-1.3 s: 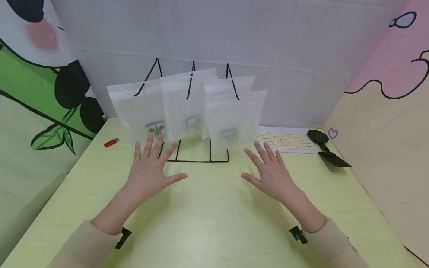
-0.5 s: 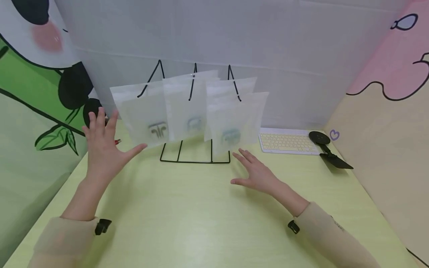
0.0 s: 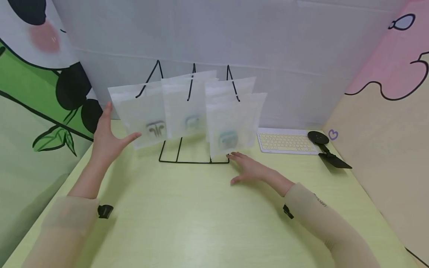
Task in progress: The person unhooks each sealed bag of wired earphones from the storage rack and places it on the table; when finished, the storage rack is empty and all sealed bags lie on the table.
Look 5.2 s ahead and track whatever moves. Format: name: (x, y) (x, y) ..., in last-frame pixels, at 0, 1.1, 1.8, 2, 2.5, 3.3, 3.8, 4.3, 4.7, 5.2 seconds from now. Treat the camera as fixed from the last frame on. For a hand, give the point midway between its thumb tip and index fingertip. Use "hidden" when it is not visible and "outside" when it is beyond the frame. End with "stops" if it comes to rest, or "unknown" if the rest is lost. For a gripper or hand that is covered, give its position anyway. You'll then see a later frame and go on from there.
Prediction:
white bag with black earphones: (143, 114) (144, 115) (139, 117) (138, 118) (131, 121) (128, 133) (127, 153) (124, 170) (127, 179) (132, 192)
left hand: (120, 119) (128, 121) (121, 122) (114, 121) (103, 120) (99, 136) (99, 151) (97, 159) (104, 164) (114, 180)

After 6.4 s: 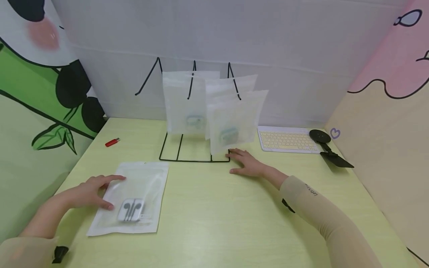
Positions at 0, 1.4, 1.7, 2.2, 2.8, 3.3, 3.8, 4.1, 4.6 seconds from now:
left hand: (116, 193) (158, 147) (160, 149) stops

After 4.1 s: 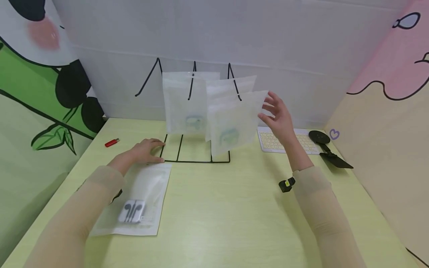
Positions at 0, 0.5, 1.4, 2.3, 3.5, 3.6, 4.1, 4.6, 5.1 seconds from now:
white bag with teal earphones: (235, 122) (236, 123) (244, 133) (234, 160) (208, 194) (205, 194) (202, 197) (197, 201) (197, 201)
right hand: (257, 104) (253, 107) (263, 115) (252, 135) (219, 169) (218, 171) (214, 181) (210, 187) (214, 175)

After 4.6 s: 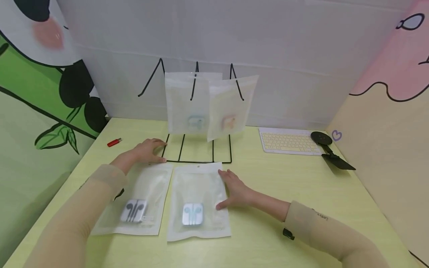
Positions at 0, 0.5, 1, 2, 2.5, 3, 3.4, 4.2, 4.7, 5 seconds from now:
white bag with pink earphones: (231, 107) (231, 107) (231, 107) (229, 108) (230, 108) (232, 111) (234, 117) (239, 129) (243, 135) (250, 140)
right hand: (212, 187) (216, 175) (235, 133) (244, 105) (245, 109) (240, 114) (242, 117) (249, 128) (256, 135) (263, 139)

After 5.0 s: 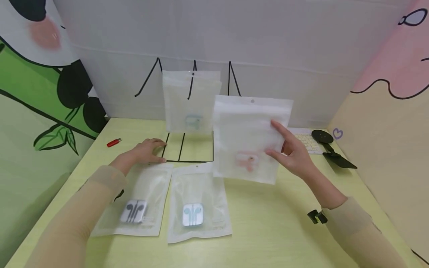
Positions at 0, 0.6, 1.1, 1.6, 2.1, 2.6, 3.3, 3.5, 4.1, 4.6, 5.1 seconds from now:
white bag with pink earphones: (250, 139) (259, 160) (262, 177) (260, 186) (258, 192) (255, 196) (251, 196) stops
right hand: (263, 139) (272, 155) (272, 168) (267, 176) (264, 183) (262, 188) (257, 175) (252, 165) (232, 137) (220, 119) (212, 108)

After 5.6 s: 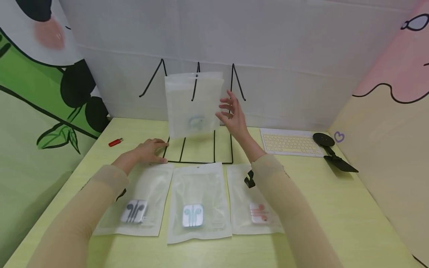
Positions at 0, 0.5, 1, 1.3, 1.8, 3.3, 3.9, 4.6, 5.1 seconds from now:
white bag with blue earphones: (194, 106) (194, 107) (194, 106) (195, 107) (191, 115) (192, 136) (204, 144) (243, 140) (270, 138)
right hand: (216, 102) (214, 101) (212, 101) (213, 103) (207, 110) (211, 123) (227, 129) (269, 127) (298, 127)

